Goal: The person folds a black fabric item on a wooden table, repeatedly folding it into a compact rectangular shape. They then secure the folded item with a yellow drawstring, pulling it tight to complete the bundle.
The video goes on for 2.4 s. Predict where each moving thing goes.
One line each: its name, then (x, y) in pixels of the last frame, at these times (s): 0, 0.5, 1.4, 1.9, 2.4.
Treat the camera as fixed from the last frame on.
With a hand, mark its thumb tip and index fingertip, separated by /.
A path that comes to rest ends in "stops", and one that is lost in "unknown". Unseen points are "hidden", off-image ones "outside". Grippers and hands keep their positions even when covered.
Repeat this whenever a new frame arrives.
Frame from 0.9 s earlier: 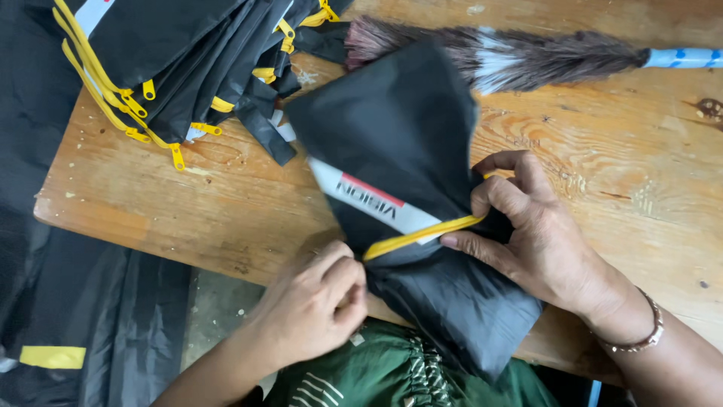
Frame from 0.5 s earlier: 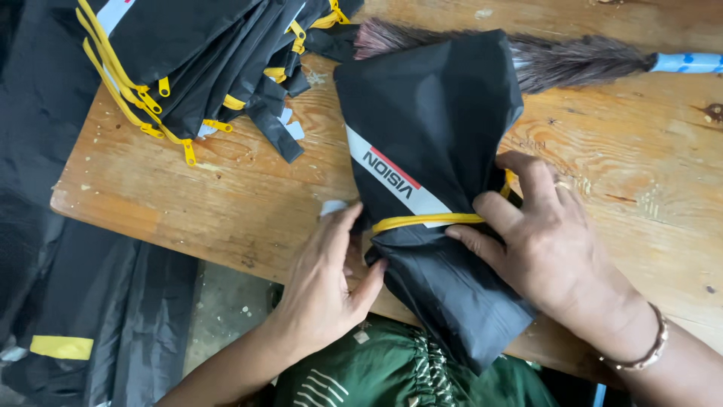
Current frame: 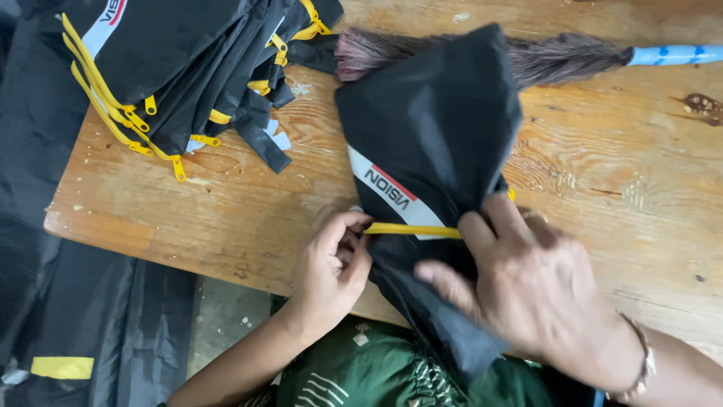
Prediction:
black fabric pouch with yellow zipper: (435, 203) (463, 203) (476, 191) (493, 189) (493, 199)
left hand: (360, 245)/(373, 225) (422, 249)/(416, 250) (428, 245)/(413, 242) (439, 211)/(441, 209) (431, 223)/(430, 208)
right hand: (414, 272)/(477, 247) (412, 317)/(494, 224) (458, 276)/(499, 228) (494, 275)/(544, 217) (508, 270)/(548, 181)

